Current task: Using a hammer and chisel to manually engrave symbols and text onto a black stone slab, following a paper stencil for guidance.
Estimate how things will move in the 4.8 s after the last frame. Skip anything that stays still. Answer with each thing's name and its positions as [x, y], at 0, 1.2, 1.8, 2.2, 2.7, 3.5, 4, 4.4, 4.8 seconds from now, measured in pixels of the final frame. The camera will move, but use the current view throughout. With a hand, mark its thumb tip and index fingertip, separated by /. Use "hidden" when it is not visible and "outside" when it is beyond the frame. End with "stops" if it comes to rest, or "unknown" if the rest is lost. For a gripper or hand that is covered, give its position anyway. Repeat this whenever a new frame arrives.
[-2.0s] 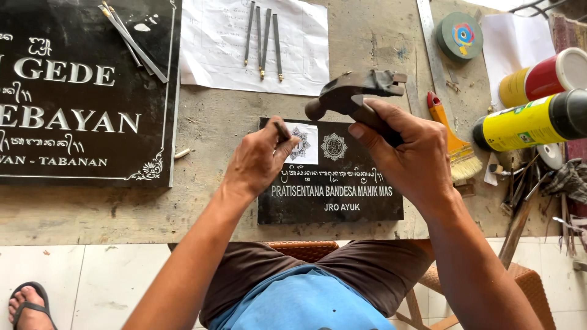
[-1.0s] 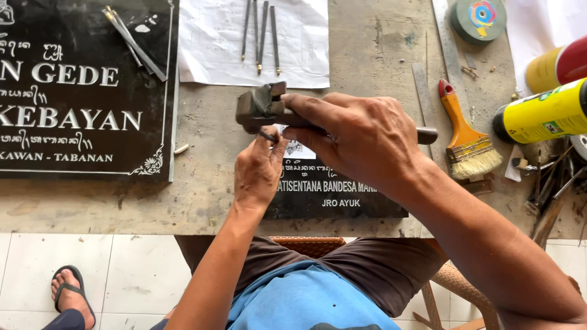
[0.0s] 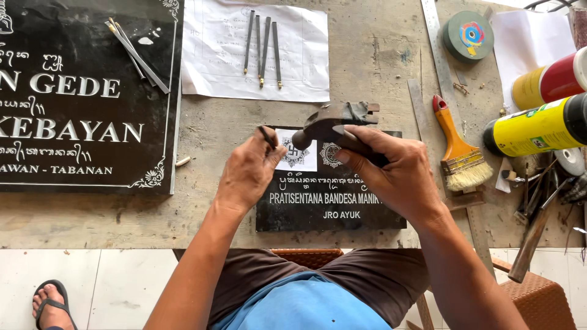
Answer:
claw hammer with taped head: [349, 136] [307, 120] [316, 113] [304, 125] [364, 142] [395, 141] [367, 127] [359, 123] [342, 137]
thin metal chisel: [270, 139] [277, 144] [280, 141] [275, 146] [298, 140] [324, 143] [312, 139] [296, 133] [274, 142]
left hand: [280, 148]/[272, 139] [287, 153]/[279, 143] [289, 154]/[282, 130] [287, 152]/[278, 141] [295, 152]/[292, 145] [301, 156]/[302, 156] [298, 158]/[298, 145] [296, 154]/[294, 138] [287, 152]/[279, 132]
right hand: [340, 156]/[345, 128] [301, 136]/[310, 112] [306, 134]/[311, 108] [300, 142]/[306, 114] [350, 161]/[358, 139] [380, 154]/[390, 138] [356, 144]/[368, 122] [349, 140]/[362, 114] [332, 155]/[338, 132]

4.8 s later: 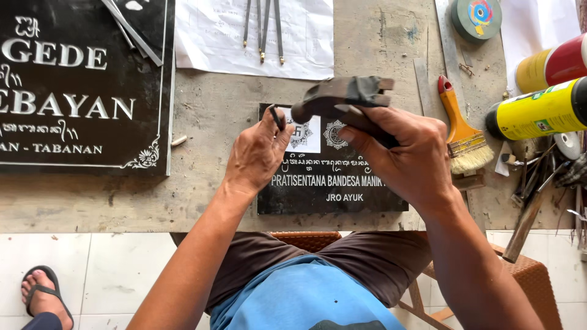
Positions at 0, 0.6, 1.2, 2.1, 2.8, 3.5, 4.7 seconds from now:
claw hammer with taped head: [356, 113] [319, 106] [331, 97] [351, 112] [311, 105] [296, 107] [338, 86]
thin metal chisel: [278, 120] [277, 127] [286, 122] [273, 128] [269, 128] [264, 132] [277, 112]
left hand: [291, 131]/[284, 109] [289, 133]/[283, 117] [296, 135]/[288, 110] [286, 132]/[277, 129] [284, 132]/[276, 130] [279, 133]/[270, 123] [291, 124]/[285, 105]
right hand: [345, 132]/[352, 107] [313, 125]/[321, 94] [325, 117]/[335, 88] [341, 129]/[347, 111] [308, 120]/[304, 83] [294, 128]/[288, 88] [327, 109]/[335, 80]

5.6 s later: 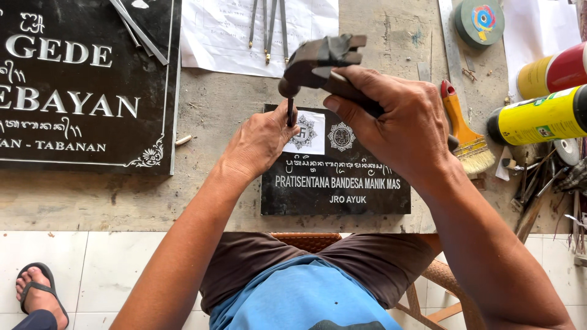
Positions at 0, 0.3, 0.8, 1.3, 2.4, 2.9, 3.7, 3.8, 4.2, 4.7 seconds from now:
claw hammer with taped head: [339, 83] [337, 83] [347, 102] [331, 97] [311, 95] [358, 90] [382, 82] [380, 76] [352, 83] [357, 90]
thin metal chisel: [291, 114] [290, 116] [273, 117] [275, 123] [271, 120] [268, 94] [305, 106] [304, 106] [297, 109] [291, 108]
left hand: [298, 130]/[292, 119] [297, 131]/[290, 103] [291, 127]/[282, 116] [291, 129]/[283, 123] [292, 127]/[280, 125] [287, 109]/[276, 101] [306, 126]/[299, 110] [305, 125]/[301, 106] [301, 127]/[296, 111] [298, 125]/[293, 106]
right hand: [329, 101]/[337, 72] [327, 106]/[335, 80] [341, 119]/[347, 96] [328, 117]/[331, 82] [311, 116]/[309, 79] [347, 114]/[354, 92] [370, 99]/[384, 67] [366, 95]/[381, 61] [342, 98]/[351, 67] [347, 109]/[358, 81]

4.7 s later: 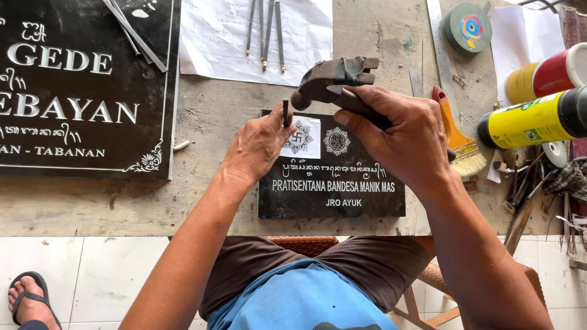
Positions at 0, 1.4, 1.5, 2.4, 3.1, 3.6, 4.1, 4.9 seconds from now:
claw hammer with taped head: [349, 97] [313, 100] [314, 91] [338, 82] [367, 90] [329, 93] [319, 109] [398, 113]
thin metal chisel: [286, 115] [278, 123] [276, 121] [293, 113] [297, 114] [287, 120] [282, 127] [311, 116]
left hand: [293, 131]/[288, 112] [290, 130]/[282, 114] [290, 130]/[281, 116] [298, 129]/[290, 119] [300, 132]/[293, 121] [294, 134]/[290, 101] [292, 132]/[283, 115] [308, 135]/[303, 126]
right hand: [340, 115]/[350, 89] [310, 109]/[312, 79] [308, 109]/[315, 83] [333, 94]/[341, 61] [357, 105]/[366, 74] [326, 109]/[333, 81] [315, 123]/[318, 94] [385, 125]/[395, 112]

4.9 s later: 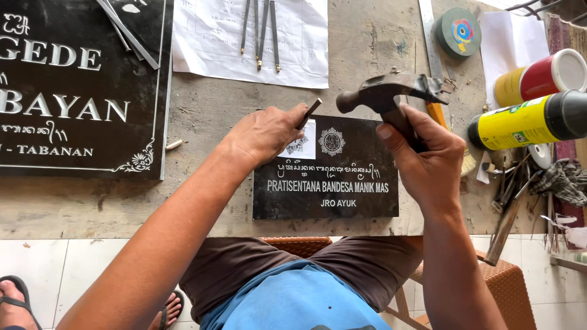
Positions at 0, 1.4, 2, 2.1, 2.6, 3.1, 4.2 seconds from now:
claw hammer with taped head: [394, 114] [332, 99] [401, 129] [408, 134] [390, 128] [375, 108] [391, 123]
thin metal chisel: [307, 116] [288, 123] [326, 125] [328, 128] [322, 126] [308, 121] [316, 121]
left hand: [304, 134]/[299, 125] [294, 136]/[287, 116] [305, 139]/[306, 135] [306, 142]/[308, 136] [305, 140]/[303, 136] [303, 141]/[298, 125] [302, 141]/[304, 131]
right hand: [382, 126]/[391, 112] [327, 113]/[337, 87] [387, 144]/[403, 121] [393, 147]/[412, 125] [384, 136]/[401, 113] [364, 122]/[376, 99] [378, 134]/[386, 124]

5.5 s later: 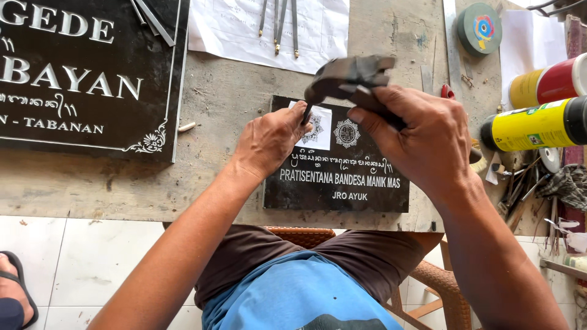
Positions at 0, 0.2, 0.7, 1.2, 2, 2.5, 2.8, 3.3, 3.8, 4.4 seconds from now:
claw hammer with taped head: [363, 95] [365, 98] [365, 106] [344, 105] [393, 134] [384, 137] [384, 136] [410, 121] [400, 121] [383, 71]
thin metal chisel: [305, 116] [305, 117] [288, 113] [291, 121] [197, 95] [233, 87] [282, 97] [308, 96] [301, 104] [304, 95]
left hand: [308, 130]/[306, 109] [306, 129]/[306, 105] [301, 125]/[297, 101] [299, 124]/[294, 107] [227, 88]/[216, 89] [259, 82]/[251, 79] [302, 100]/[290, 100] [317, 110]/[308, 108] [305, 115]/[299, 112] [309, 112]/[301, 108]
right hand: [356, 110]/[367, 95] [354, 114]/[367, 99] [358, 123]/[365, 107] [343, 120]/[342, 80] [383, 131]/[380, 130] [378, 136]/[375, 130] [377, 138]/[375, 132] [401, 132]/[397, 128] [383, 131]/[388, 118] [372, 85]/[382, 64]

